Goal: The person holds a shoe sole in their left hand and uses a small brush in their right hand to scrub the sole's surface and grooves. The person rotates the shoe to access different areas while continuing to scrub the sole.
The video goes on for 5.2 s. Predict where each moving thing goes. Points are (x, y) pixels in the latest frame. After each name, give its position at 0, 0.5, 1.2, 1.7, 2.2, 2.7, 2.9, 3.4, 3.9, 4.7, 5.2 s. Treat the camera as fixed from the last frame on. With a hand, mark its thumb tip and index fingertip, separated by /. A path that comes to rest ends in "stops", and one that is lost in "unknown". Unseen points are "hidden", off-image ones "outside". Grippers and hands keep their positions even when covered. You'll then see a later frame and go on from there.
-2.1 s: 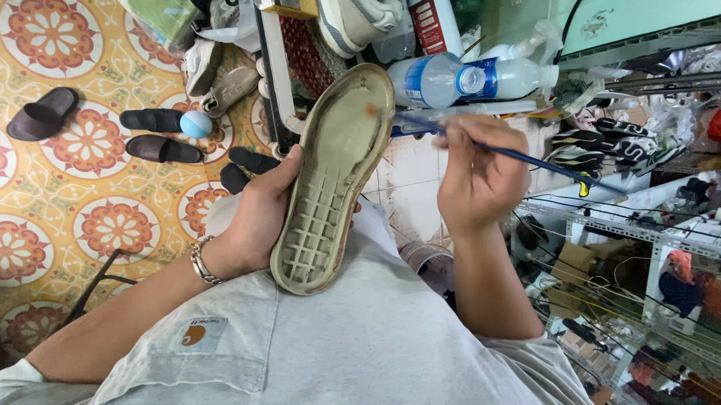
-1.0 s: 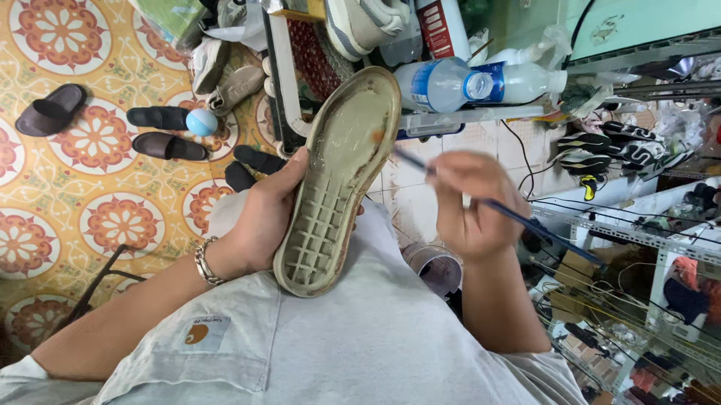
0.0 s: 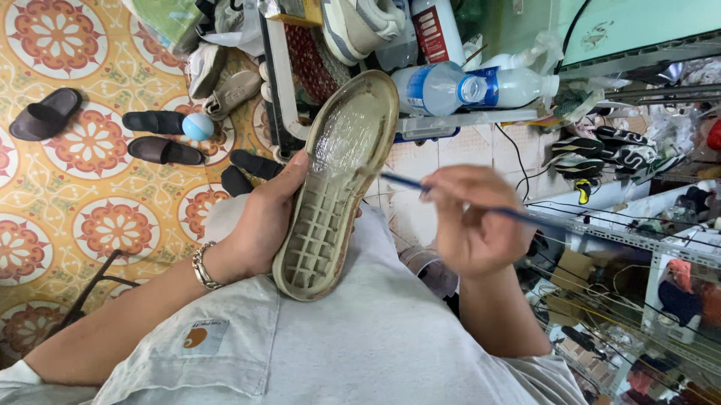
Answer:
beige shoe sole: (336, 183) (339, 181) (330, 158) (320, 134) (322, 136) (323, 135) (320, 137) (322, 140) (323, 140) stops
blue-handled paintbrush: (484, 207) (514, 191) (616, 139) (600, 106) (620, 120) (428, 158) (416, 142) (412, 187) (415, 175) (415, 143) (418, 180)
left hand: (309, 153)/(336, 158) (312, 163)/(337, 148) (280, 159)/(351, 194) (274, 147)/(337, 160) (281, 152)/(337, 159) (275, 151)/(333, 159) (273, 150)/(338, 162) (278, 149)/(339, 160) (280, 151)/(340, 162) stops
right hand: (439, 188)/(438, 187) (471, 168)/(472, 170) (605, 118)/(615, 120) (548, 82)/(562, 82) (659, 110)/(665, 111) (430, 146)/(436, 149) (410, 131)/(414, 136) (397, 179)/(401, 177) (402, 162)/(412, 166) (408, 132)/(421, 132) (398, 168)/(406, 168)

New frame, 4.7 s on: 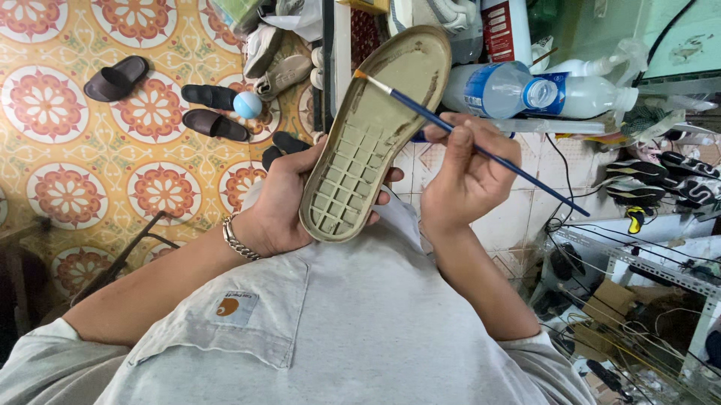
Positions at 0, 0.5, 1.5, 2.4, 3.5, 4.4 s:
blue-handled paintbrush: (467, 143) (466, 182) (493, 180) (508, 176) (681, 107) (563, 173)
left hand: (329, 138)/(388, 160) (330, 136)/(385, 157) (331, 135)/(385, 157) (328, 132)/(380, 151) (332, 133)/(382, 146) (340, 134)/(373, 144)
right hand: (462, 131)/(475, 132) (446, 167)/(455, 168) (470, 163)/(482, 167) (461, 157)/(467, 156) (657, 84)/(667, 85) (536, 154)/(538, 160)

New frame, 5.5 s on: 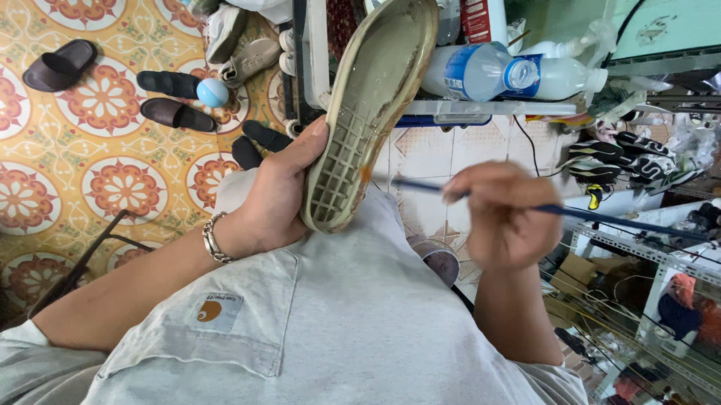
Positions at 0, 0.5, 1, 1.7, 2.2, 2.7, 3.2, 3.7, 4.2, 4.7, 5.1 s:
blue-handled paintbrush: (524, 204) (526, 205) (522, 228) (521, 197) (551, 156) (686, 154) (658, 82) (697, 105) (622, 126) (439, 194) (439, 187)
left hand: (327, 125)/(348, 135) (330, 127)/(355, 131) (330, 128)/(352, 134) (330, 126)/(355, 128) (327, 125)/(355, 129) (312, 120)/(362, 141) (320, 132)/(346, 127) (300, 115)/(360, 128) (298, 114)/(354, 131) (303, 113)/(337, 126) (305, 113)/(342, 130)
right hand: (477, 191)/(478, 187) (482, 184)/(490, 182) (463, 208)/(464, 206) (475, 179)/(485, 176) (527, 134)/(535, 136) outside (574, 58)/(583, 56) outside (717, 154)/(695, 157) (423, 181)/(426, 182) (416, 178)/(424, 179)

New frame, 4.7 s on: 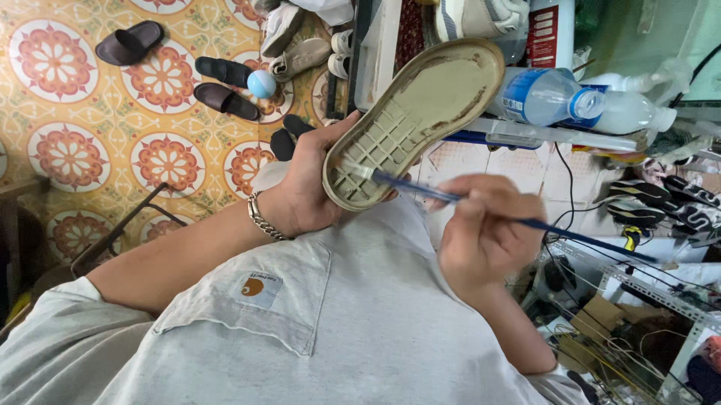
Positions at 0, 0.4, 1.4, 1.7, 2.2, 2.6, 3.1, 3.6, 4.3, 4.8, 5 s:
blue-handled paintbrush: (490, 210) (489, 204) (521, 175) (544, 168) (533, 197) (700, 152) outside outside (704, 175) (512, 156) (518, 199)
left hand: (359, 114)/(389, 131) (360, 114)/(392, 135) (365, 112)/(394, 135) (367, 112)/(398, 139) (367, 114)/(396, 136) (364, 116)/(408, 134) (361, 114)/(407, 138) (363, 113)/(405, 135) (371, 114)/(402, 135) (365, 111)/(412, 135) (364, 110)/(404, 138)
right hand: (475, 196)/(478, 197) (467, 192)/(476, 194) (499, 178)/(502, 167) (531, 159)/(537, 149) (494, 195)/(498, 194) outside (676, 109)/(687, 108) outside outside (531, 150)/(538, 153) (498, 184)/(507, 179)

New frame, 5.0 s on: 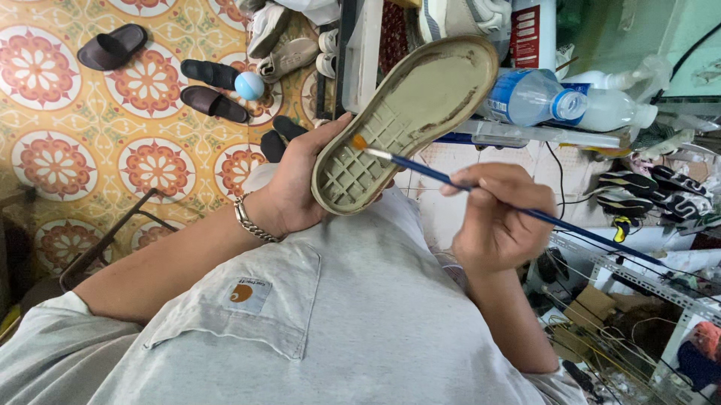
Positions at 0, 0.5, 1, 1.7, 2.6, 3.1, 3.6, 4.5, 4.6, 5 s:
blue-handled paintbrush: (501, 202) (513, 207) (512, 212) (503, 210) (507, 193) (501, 206) (527, 144) outside outside (708, 116)
right hand: (480, 188)/(489, 183) (503, 186)/(514, 189) (480, 203)/(483, 198) (472, 201)/(474, 196) (484, 184)/(489, 181) (445, 182)/(449, 187) (542, 128)/(551, 140) outside outside (619, 88)/(623, 87)

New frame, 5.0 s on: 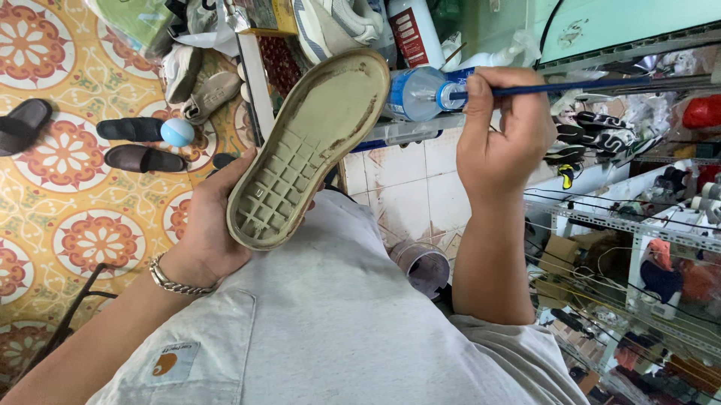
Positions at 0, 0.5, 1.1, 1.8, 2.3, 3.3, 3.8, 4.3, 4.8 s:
blue-handled paintbrush: (552, 88) (597, 121) (439, 182) (439, 158) (378, 223) (432, 184) (431, 178) (440, 182) (573, 127)
right hand: (478, 78)/(483, 76) (643, 110)/(643, 110) (433, 177)/(446, 171) (418, 150)/(432, 149) (379, 222)/(375, 221) (401, 172)/(412, 171) (400, 168)/(413, 167) (408, 168)/(419, 166) (571, 110)/(585, 110)

